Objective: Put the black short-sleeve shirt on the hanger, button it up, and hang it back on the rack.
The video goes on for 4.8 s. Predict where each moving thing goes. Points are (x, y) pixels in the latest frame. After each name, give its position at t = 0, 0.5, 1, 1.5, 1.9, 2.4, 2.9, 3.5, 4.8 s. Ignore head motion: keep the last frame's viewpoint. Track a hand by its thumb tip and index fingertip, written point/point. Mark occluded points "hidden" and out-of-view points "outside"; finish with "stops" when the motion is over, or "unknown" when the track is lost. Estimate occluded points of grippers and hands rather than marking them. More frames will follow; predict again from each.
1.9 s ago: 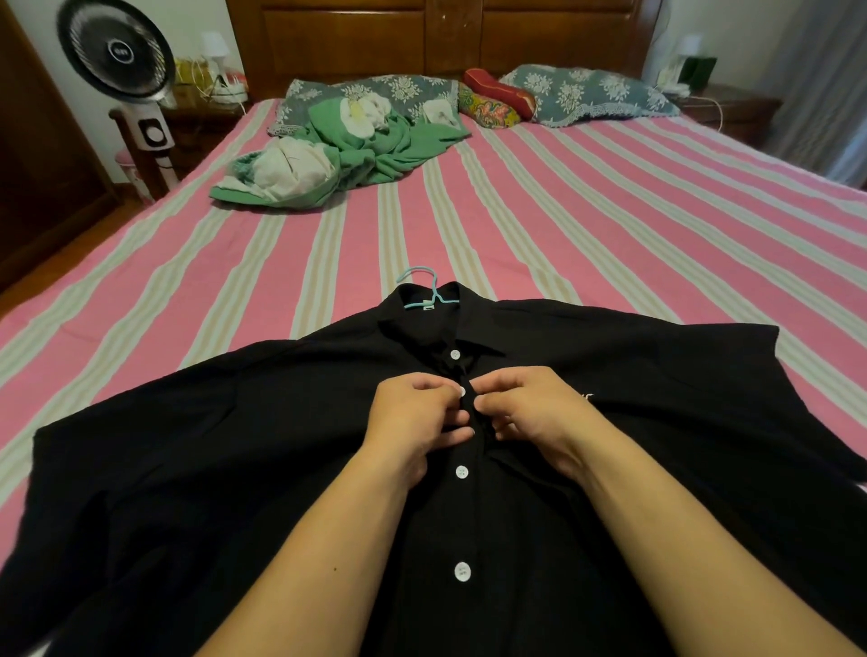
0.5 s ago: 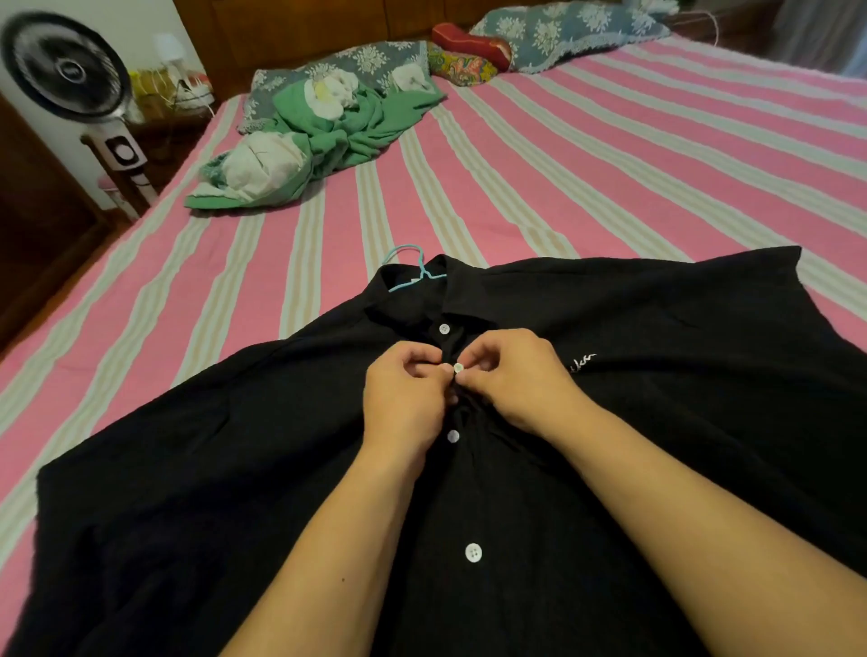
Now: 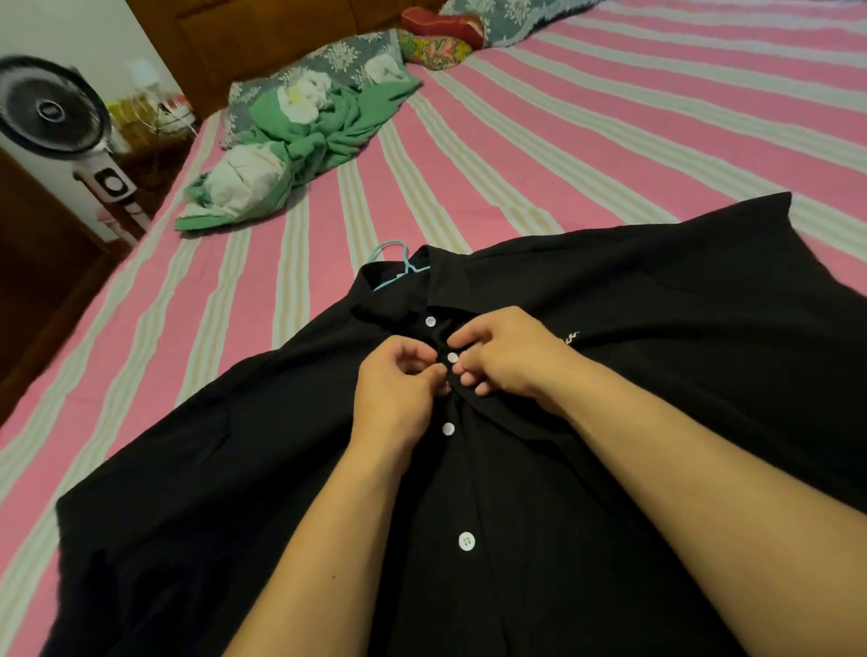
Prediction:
black short-sleeve shirt: (461, 481) (467, 494) (468, 507) (479, 529) (492, 523) (510, 531) (504, 516) stops
left hand: (440, 374)/(437, 359) (461, 444)/(447, 440) (449, 440)/(454, 448) (441, 451)/(445, 449) (460, 422)/(466, 431) (481, 439)/(490, 436) (488, 416)/(487, 418) (478, 417)/(482, 415) (471, 413)/(460, 400)
right hand: (464, 361)/(451, 350) (481, 449)/(500, 422) (501, 413)/(511, 414) (496, 412)/(500, 422) (455, 380)/(481, 400) (479, 423)/(492, 429) (478, 413)/(495, 411) (494, 410)/(493, 414) (496, 418)/(488, 410)

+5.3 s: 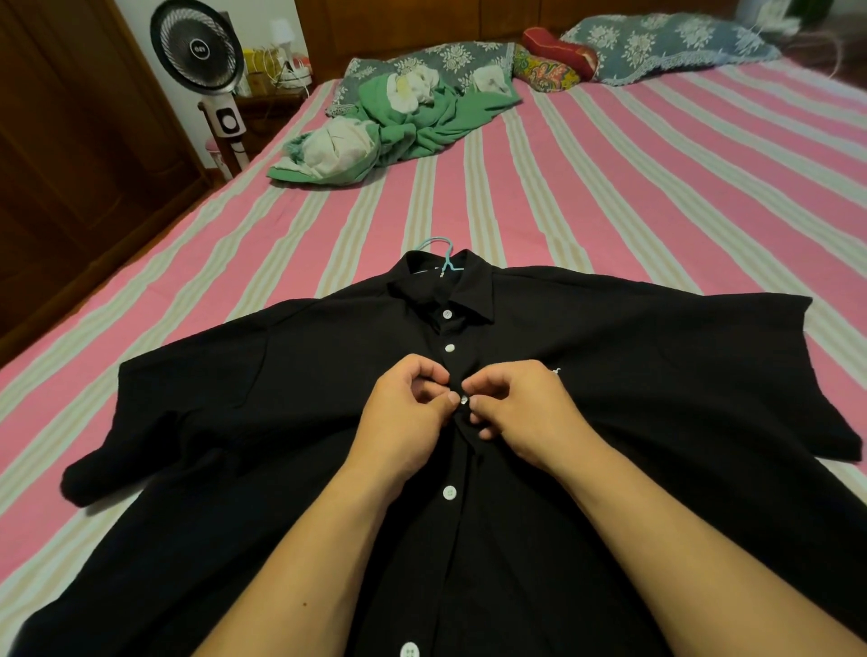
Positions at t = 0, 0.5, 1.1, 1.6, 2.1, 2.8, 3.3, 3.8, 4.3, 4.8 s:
black short-sleeve shirt: (451, 488) (450, 481) (451, 487) (452, 488) (451, 490) (447, 488) (452, 487) (448, 511) (462, 505) (460, 506)
left hand: (456, 394)/(450, 381) (452, 393)/(449, 373) (456, 402)/(444, 376) (449, 402)/(445, 390) (451, 399)/(443, 385) (434, 412)/(424, 388) (437, 414)/(446, 390) (431, 518)/(438, 495) (443, 503)/(449, 514) (444, 518)/(454, 518)
right hand: (472, 402)/(461, 393) (467, 399)/(467, 400) (462, 395)/(466, 403) (463, 400)/(470, 400) (470, 408)/(468, 415) (452, 402)/(445, 398) (454, 413)/(466, 415) (447, 532)/(493, 504) (485, 484)/(496, 489) (457, 488)/(467, 493)

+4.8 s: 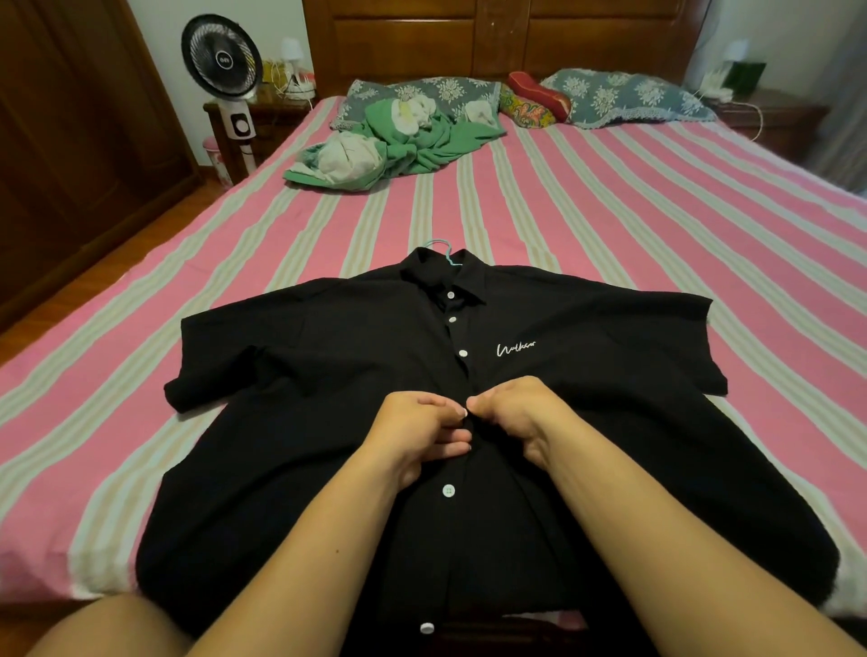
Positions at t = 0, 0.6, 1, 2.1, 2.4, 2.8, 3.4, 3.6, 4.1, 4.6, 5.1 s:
left hand: (456, 419)/(463, 417) (452, 415)/(459, 408) (465, 413)/(463, 409) (450, 411)/(460, 393) (453, 503)/(447, 492) (450, 486)/(454, 490) (471, 482)/(472, 487) (471, 481)/(474, 486) (465, 484)/(472, 486) (460, 458)/(470, 478) (456, 472)/(453, 463)
right hand: (464, 402)/(469, 409) (475, 421)/(462, 417) (463, 422)/(453, 424) (491, 400)/(482, 395) (494, 493)/(513, 481) (516, 481)/(534, 483) (494, 485)/(488, 479) (477, 473)/(483, 485) (478, 490)/(474, 480) (490, 491)/(468, 450) (480, 488)/(469, 467)

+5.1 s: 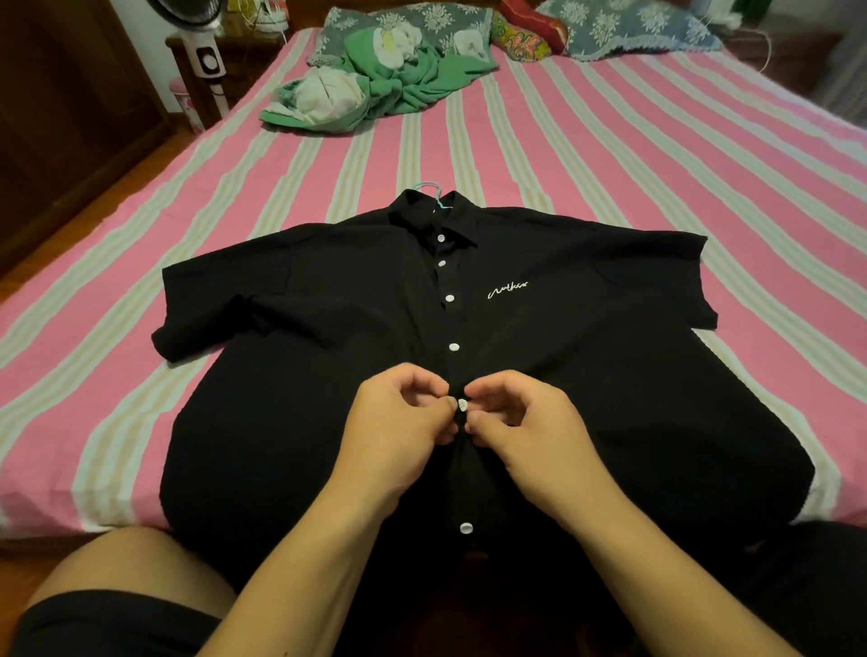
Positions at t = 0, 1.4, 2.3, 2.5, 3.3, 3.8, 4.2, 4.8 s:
black short-sleeve shirt: (455, 355) (464, 382) (485, 343) (470, 334) (470, 339) stops
left hand: (450, 404)/(446, 395) (492, 502)/(480, 505) (481, 316)/(464, 309) (509, 388)/(499, 381) (528, 403)/(526, 418) (520, 418)/(523, 424) (506, 414)/(512, 424) (518, 407)/(516, 415)
right hand: (473, 418)/(462, 398) (586, 484)/(577, 476) (575, 313)/(561, 287) (551, 379)/(555, 386) (548, 400)/(534, 387) (538, 410)/(529, 396) (554, 428)/(518, 400) (515, 427)/(507, 406)

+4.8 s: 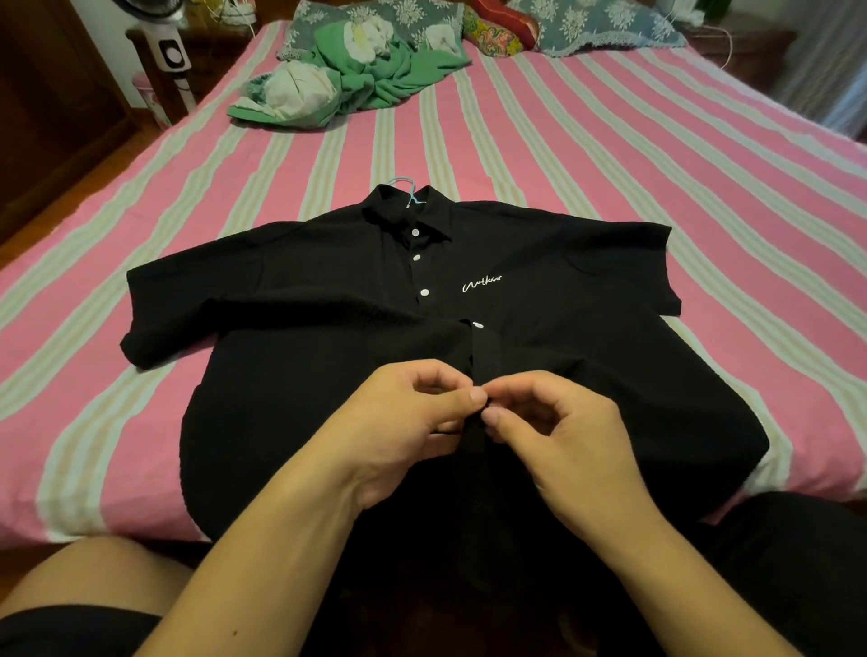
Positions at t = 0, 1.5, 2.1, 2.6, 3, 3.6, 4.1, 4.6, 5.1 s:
black short-sleeve shirt: (442, 335) (444, 333) (439, 334) (438, 333) (437, 335) (443, 337) (435, 334) (433, 323) outside
light blue hanger: (412, 196) (412, 196) (412, 196) (412, 196) (412, 196) (412, 196) (412, 196) (407, 186) outside
left hand: (488, 394)/(486, 402) (476, 405)/(449, 400) (464, 415)/(441, 399) (459, 406)/(436, 390) (463, 421)/(434, 401) (484, 439)/(464, 436) (341, 280)/(344, 282) (391, 233)/(392, 200) outside
right hand: (486, 414)/(477, 393) (495, 410)/(495, 417) (488, 407)/(488, 411) (485, 413)/(481, 407) (497, 416)/(496, 412) (501, 414)/(498, 427) (509, 247)/(499, 255) (465, 207)/(468, 211) outside

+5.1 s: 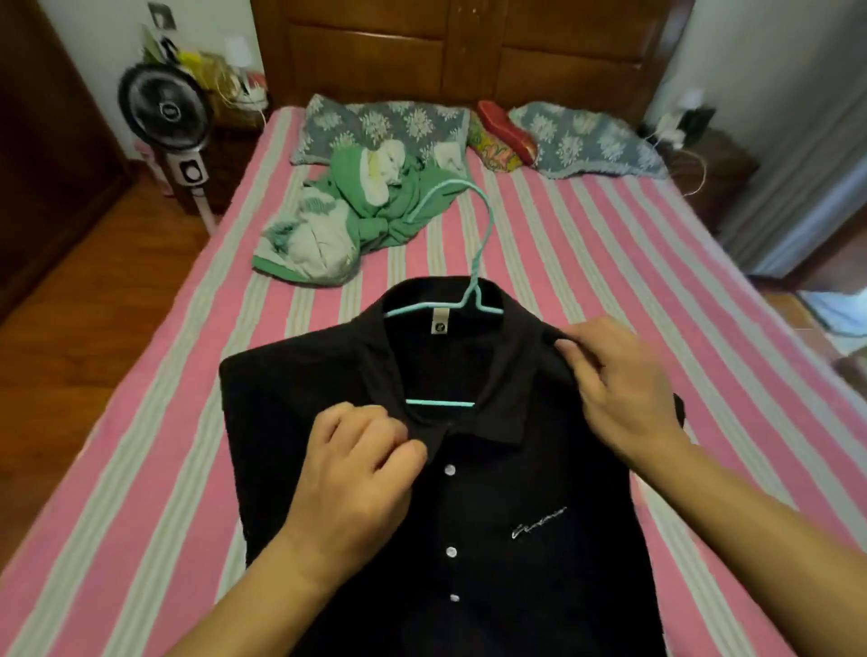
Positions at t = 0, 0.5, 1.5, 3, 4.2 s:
black short-sleeve shirt: (454, 528) outside hidden hidden hidden

